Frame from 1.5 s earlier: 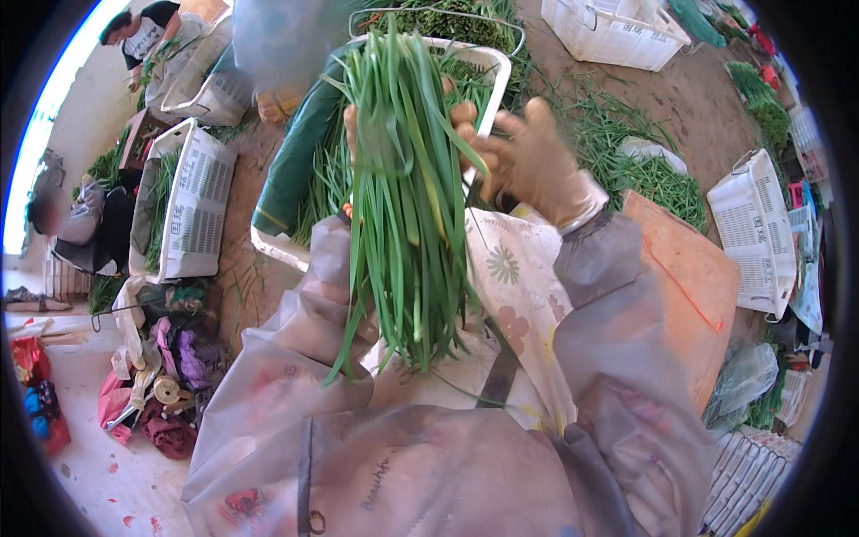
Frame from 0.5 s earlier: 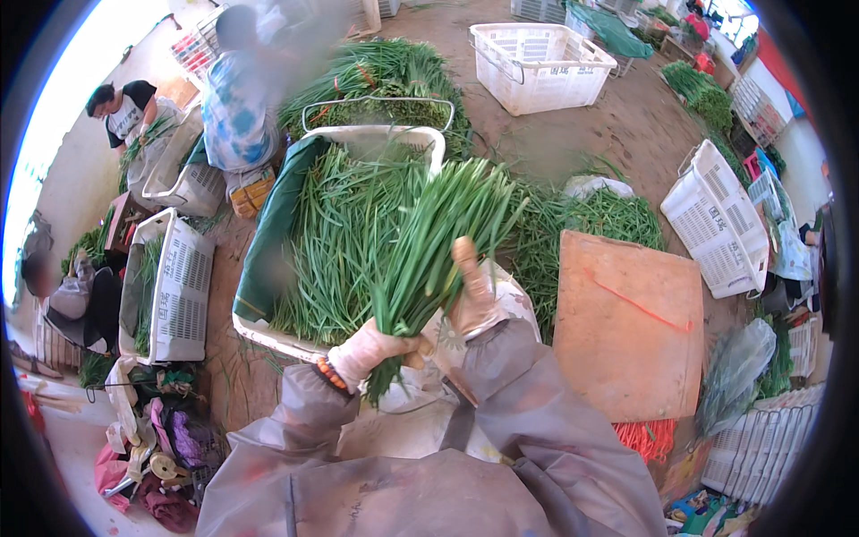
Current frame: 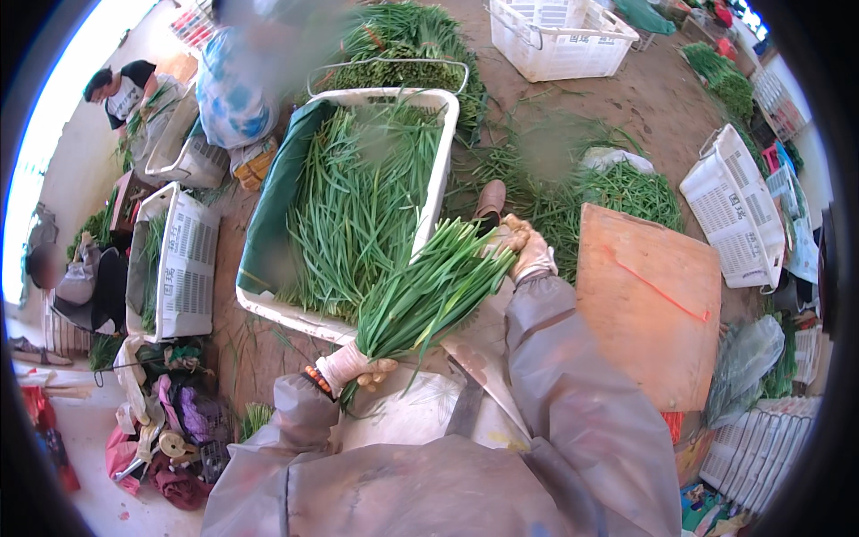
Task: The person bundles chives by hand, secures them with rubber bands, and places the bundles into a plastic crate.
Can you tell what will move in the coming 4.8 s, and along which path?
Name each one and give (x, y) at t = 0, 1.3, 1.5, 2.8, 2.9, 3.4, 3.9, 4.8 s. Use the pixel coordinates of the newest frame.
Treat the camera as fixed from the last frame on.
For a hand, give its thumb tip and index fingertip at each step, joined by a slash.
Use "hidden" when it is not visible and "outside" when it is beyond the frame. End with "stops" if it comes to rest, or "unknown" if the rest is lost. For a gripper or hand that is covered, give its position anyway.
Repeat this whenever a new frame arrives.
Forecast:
bunch of green chives: (419, 295) (421, 299) (423, 298) (421, 307) (420, 307) (413, 302) (353, 183) (365, 131)
left hand: (393, 367)/(394, 358) (388, 366)/(387, 361) (391, 366)/(386, 365) (378, 362)/(376, 357) (373, 367)/(374, 354) (367, 352)/(369, 345) (298, 195)/(290, 202) (319, 77)/(336, 61)
right hand: (520, 216)/(516, 219) (499, 190)/(495, 193) (575, 124)/(584, 115) (526, 180)/(520, 179) (538, 172)/(527, 170) (455, 273)/(452, 272) (543, 180)/(551, 166) (489, 206)/(482, 187)

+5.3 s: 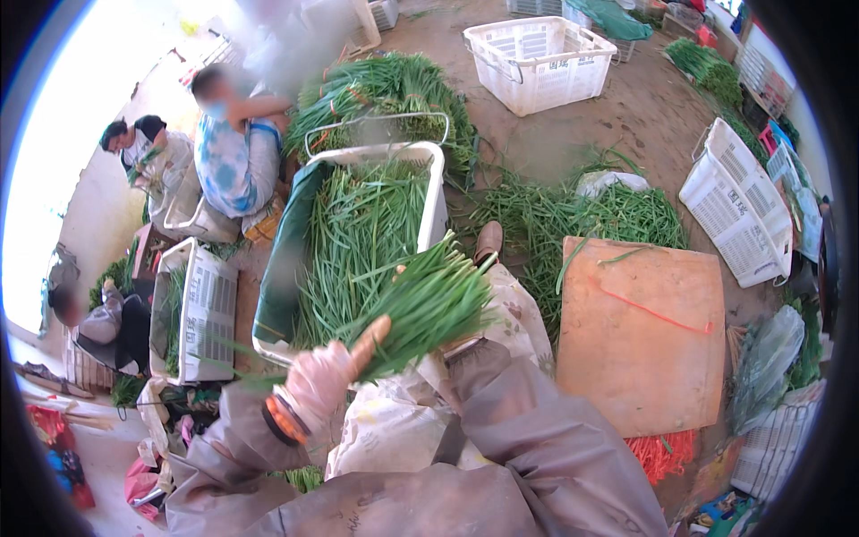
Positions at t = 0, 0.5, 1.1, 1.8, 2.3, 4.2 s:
bunch of green chives: (413, 311) (415, 380) (435, 407) (418, 405) (403, 407) (424, 406)
left hand: (341, 370)/(379, 320) (373, 368)/(398, 343) (407, 451)/(433, 423) (397, 448)/(421, 403) (384, 413)/(406, 388) (398, 433)/(425, 410)
right hand: (467, 273)/(424, 260) (459, 303)/(413, 294) (500, 188)/(486, 212) (518, 182)/(519, 182) (419, 387)/(425, 377) (504, 207)/(491, 163)

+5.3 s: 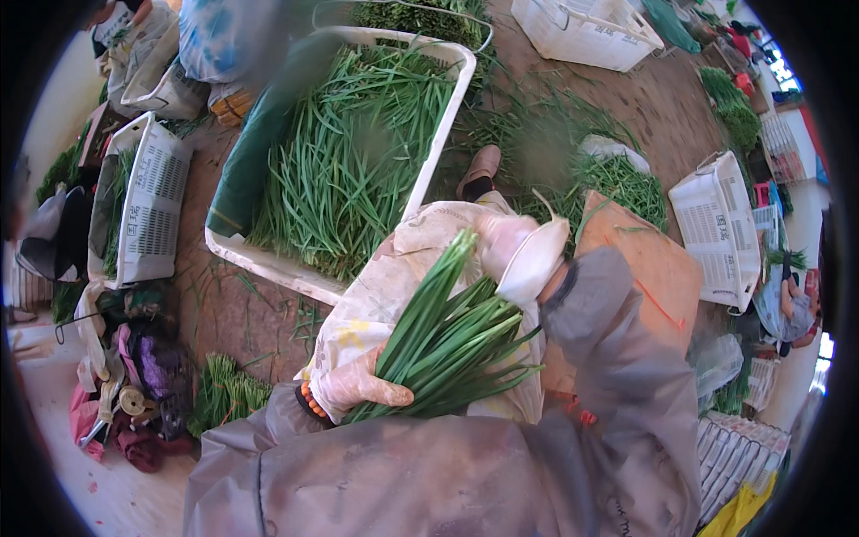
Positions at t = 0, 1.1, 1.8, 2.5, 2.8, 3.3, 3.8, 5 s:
bunch of green chives: (440, 342) (393, 328) (394, 316) (394, 317) (392, 320) (390, 315) (387, 319) (414, 321)
left hand: (409, 395)/(435, 349) (347, 326)/(389, 308) (371, 364)/(410, 305) (378, 366)/(412, 297) (381, 372)/(413, 299) (382, 379)/(410, 299) (382, 355)/(397, 298) (410, 388)/(426, 299)
right hand: (482, 233)/(482, 230) (467, 312)/(455, 327) (510, 249)/(492, 246) (579, 207)/(556, 216) (454, 281)/(455, 292) (594, 211)/(565, 197) (461, 304)/(472, 261) (485, 249)/(483, 227)

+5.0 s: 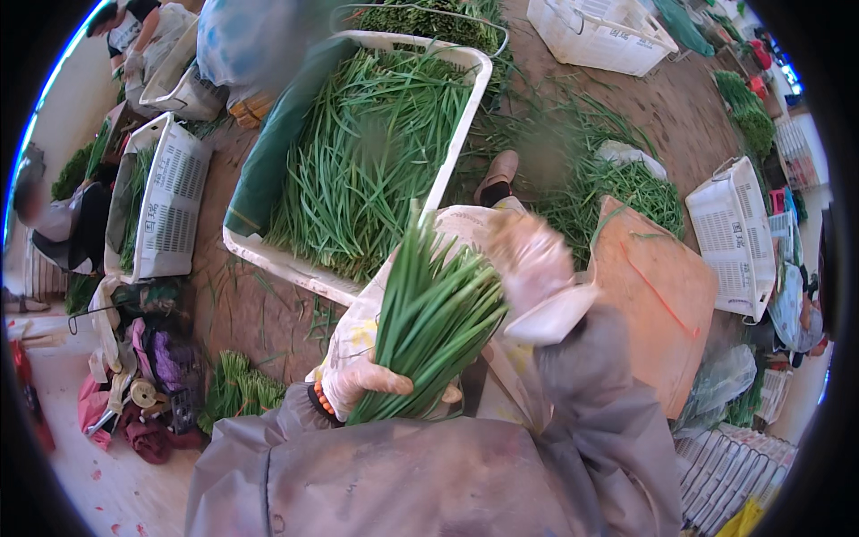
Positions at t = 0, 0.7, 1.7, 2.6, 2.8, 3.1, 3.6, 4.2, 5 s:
bunch of green chives: (427, 322) (411, 322) (431, 322) (434, 301) (445, 300) (446, 309) (446, 317) (452, 323) (458, 255)
left hand: (420, 389)/(440, 301) (391, 372)/(414, 303) (419, 406)/(452, 335) (405, 374)/(435, 305) (438, 343)/(440, 255) (450, 263)/(452, 248) (443, 277)/(440, 259) (474, 287)/(460, 246) (420, 272)/(466, 298)
right hand: (501, 254)/(500, 231) (460, 281)/(473, 260) (488, 263)/(488, 251) (545, 287)/(477, 210) (537, 236)/(490, 180) (521, 229)/(482, 206) (484, 242)/(481, 216) (472, 242)/(475, 212) (426, 335)/(409, 324)

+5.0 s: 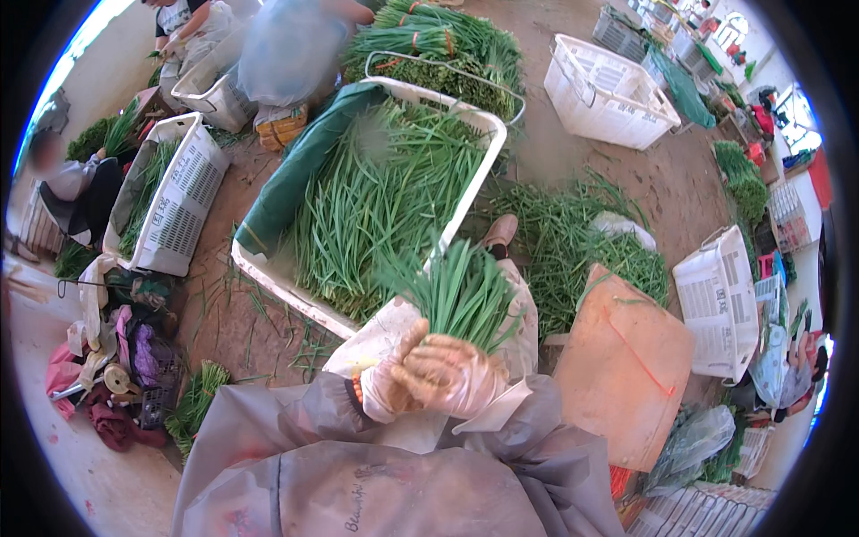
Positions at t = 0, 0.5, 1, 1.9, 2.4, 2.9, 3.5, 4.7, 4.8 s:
bunch of green chives: (456, 302) (460, 303) (429, 271) (441, 248) (474, 267) (456, 268) (427, 269) stops
left hand: (420, 313)/(459, 341) (439, 366)/(464, 378) (415, 367)/(422, 345) (411, 349)/(405, 306) (421, 357)/(410, 278) (437, 381)/(448, 367) (413, 369)/(414, 351) (432, 345)/(431, 328) (435, 347)/(432, 330)
right hand: (419, 371)/(405, 359) (416, 409)/(399, 395) (476, 355)/(463, 358) (446, 341)/(434, 334) (429, 327)/(424, 305) (414, 355)/(415, 322) (513, 333)/(496, 321) (630, 281)/(654, 234) (639, 241)/(658, 215)

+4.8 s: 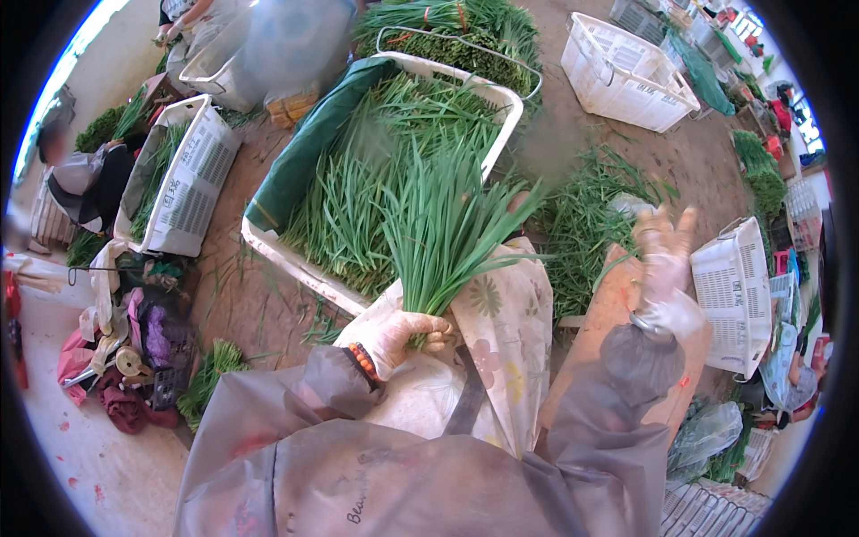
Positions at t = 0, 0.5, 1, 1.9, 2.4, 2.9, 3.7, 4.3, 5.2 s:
bunch of green chives: (443, 242) (460, 237) (448, 238) (466, 247) (472, 245) (505, 235) (480, 247) (485, 240) (522, 337)
left hand: (446, 326)/(444, 308) (457, 343)/(453, 328) (451, 329)/(450, 314) (467, 336)/(466, 317) (461, 338)/(461, 319) (474, 331)/(473, 309) (452, 346)/(451, 330) (422, 308)/(426, 280) (496, 294)/(549, 274)
right hand: (661, 223)/(681, 197) (505, 228)/(504, 225) (551, 248)/(536, 245) (450, 327)/(463, 338) (598, 221)/(591, 224) (472, 311)/(460, 314) (596, 260)/(576, 253) (678, 250)/(656, 222) (498, 352)/(566, 250)

